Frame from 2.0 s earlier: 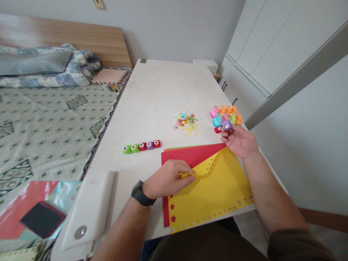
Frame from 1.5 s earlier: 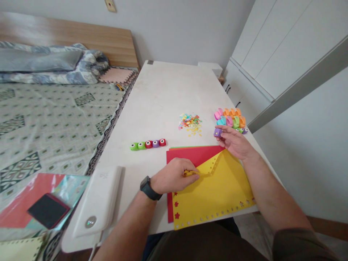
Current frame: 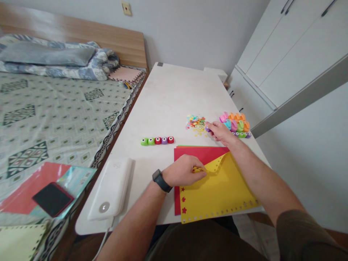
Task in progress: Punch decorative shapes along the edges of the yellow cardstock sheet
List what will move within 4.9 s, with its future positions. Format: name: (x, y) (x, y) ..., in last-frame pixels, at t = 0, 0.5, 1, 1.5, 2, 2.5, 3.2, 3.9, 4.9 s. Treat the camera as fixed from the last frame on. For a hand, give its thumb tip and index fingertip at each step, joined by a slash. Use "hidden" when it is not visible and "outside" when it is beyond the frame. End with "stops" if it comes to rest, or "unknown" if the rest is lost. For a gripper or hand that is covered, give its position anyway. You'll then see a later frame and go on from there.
small purple craft punch: (208, 129) (207, 128) (207, 129) (209, 130) (208, 130) (214, 129) (230, 131) (231, 139) (228, 140)
right hand: (205, 123)/(209, 130) (206, 121)/(209, 129) (206, 123)/(208, 129) (206, 126)/(209, 130) (205, 124)/(208, 130) (214, 123)/(215, 130) (231, 125)/(228, 132) (231, 143)/(232, 138) (230, 140)/(233, 138)

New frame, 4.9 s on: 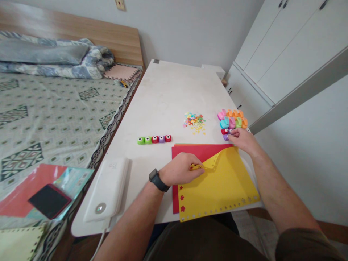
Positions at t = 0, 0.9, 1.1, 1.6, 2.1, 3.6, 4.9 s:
yellow cardstock sheet: (216, 182) (216, 185) (215, 187) (208, 193) hidden (218, 178) (218, 180)
small green craft punch: (141, 141) (141, 141) (141, 141) (139, 142) (180, 124) (218, 149) (218, 150)
left hand: (204, 170)/(205, 172) (204, 170)/(202, 173) (203, 170)/(203, 172) (202, 171)/(209, 162) unknown
right hand: (228, 138)/(231, 135) (177, 135)/(179, 129) (152, 141)/(154, 131) (140, 142)/(142, 139) (179, 129)/(182, 122) (219, 154)/(213, 147) (219, 154)/(215, 149)

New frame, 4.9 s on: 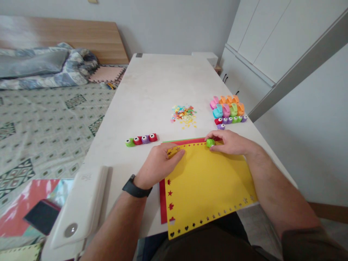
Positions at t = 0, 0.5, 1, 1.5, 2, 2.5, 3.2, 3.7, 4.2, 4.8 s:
small green craft punch: (210, 144) (210, 143) (210, 143) (210, 142) (210, 144) (210, 143) (210, 143) (210, 141) (209, 131) (204, 127)
left hand: (184, 152)/(182, 158) (185, 152)/(181, 159) (184, 151)/(180, 158) (181, 147)/(179, 138) (214, 155)/(205, 143) (215, 151)/(207, 142) (214, 151)/(207, 142) (197, 150)/(192, 145) (185, 151)/(184, 149) (183, 151)/(181, 150)
right hand: (211, 149)/(207, 143) (210, 148)/(207, 143) (209, 148)/(206, 144) (208, 149)/(205, 144) (209, 149)/(205, 144) (211, 149)/(207, 146) (210, 148)/(207, 145) (209, 147)/(206, 140) (208, 130)/(205, 129) (207, 122)/(202, 126)

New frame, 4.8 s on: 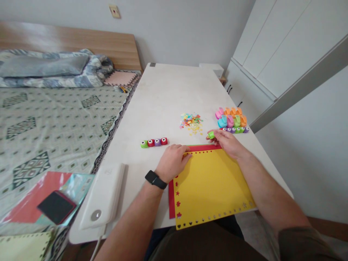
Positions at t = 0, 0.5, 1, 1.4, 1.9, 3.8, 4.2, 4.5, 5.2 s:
small green craft punch: (211, 135) (201, 124) (226, 121) (239, 133) (231, 136) stops
small green craft punch: (144, 144) (144, 144) (144, 144) (144, 144) (144, 144) (149, 131) (206, 136) (215, 142) (213, 142)
left hand: (191, 155)/(189, 154) (191, 155)/(190, 154) (190, 155)/(189, 154) (190, 156)/(189, 154) (190, 156)/(189, 155) (189, 156)/(191, 155) (186, 152)/(186, 155) stops
right hand: (213, 131)/(209, 134) (200, 120)/(201, 126) (223, 123)/(224, 118) (238, 137)/(237, 131) (231, 138)/(232, 133) (149, 132)/(149, 129) (207, 141)/(204, 132) (218, 147)/(212, 139) (216, 147)/(210, 140)

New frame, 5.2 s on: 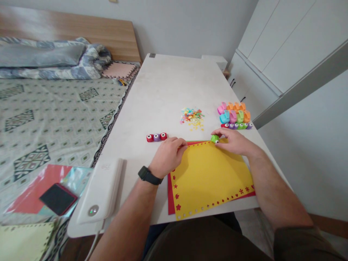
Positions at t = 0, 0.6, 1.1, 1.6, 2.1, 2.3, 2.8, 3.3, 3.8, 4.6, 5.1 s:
yellow cardstock sheet: (211, 175) (210, 176) (211, 178) (210, 178) (205, 176) stops
small green craft punch: (215, 138) (214, 144) (215, 146) (215, 145) (215, 146) stops
left hand: (185, 146)/(186, 149) (186, 147)/(186, 149) (186, 147)/(186, 149) (186, 147)/(186, 149) (186, 146)/(186, 149) (186, 146)/(186, 149) (186, 146)/(185, 148) (189, 144)/(187, 135) (218, 157)/(211, 146) (219, 158)/(212, 147) (217, 159)/(209, 145)
right hand: (217, 144)/(211, 136) (216, 150)/(210, 142) (217, 151)/(211, 145) (215, 150)/(210, 143) (217, 152)/(212, 146) (216, 152)/(212, 146) (215, 153)/(211, 147) (214, 152)/(211, 147) (215, 153)/(210, 147) (215, 154)/(211, 149) (214, 153)/(211, 146)

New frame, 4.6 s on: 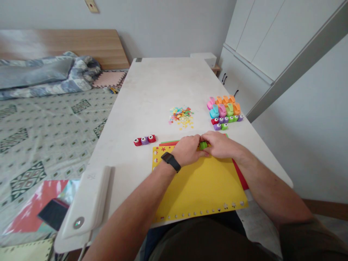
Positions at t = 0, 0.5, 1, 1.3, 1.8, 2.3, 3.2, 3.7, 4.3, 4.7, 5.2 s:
yellow cardstock sheet: (197, 177) (197, 175) (197, 178) (196, 179) (191, 186) stops
small green craft punch: (203, 146) (204, 145) (201, 138) (200, 131) (199, 135) (194, 130) (207, 118) (230, 114) (231, 125) stops
left hand: (209, 154)/(201, 144) (206, 156)/(198, 142) (187, 146)/(187, 148) (184, 147)/(185, 150) (185, 153)/(187, 155) stops
right hand: (205, 151)/(200, 146) (204, 150)/(200, 143) (202, 144)/(198, 137) (200, 134)/(197, 129) (200, 132)/(198, 136) (196, 129)/(192, 130) (208, 120)/(206, 115) (233, 113)/(232, 111) (231, 127)/(228, 124) (229, 125)/(230, 124) (228, 128)/(230, 122)

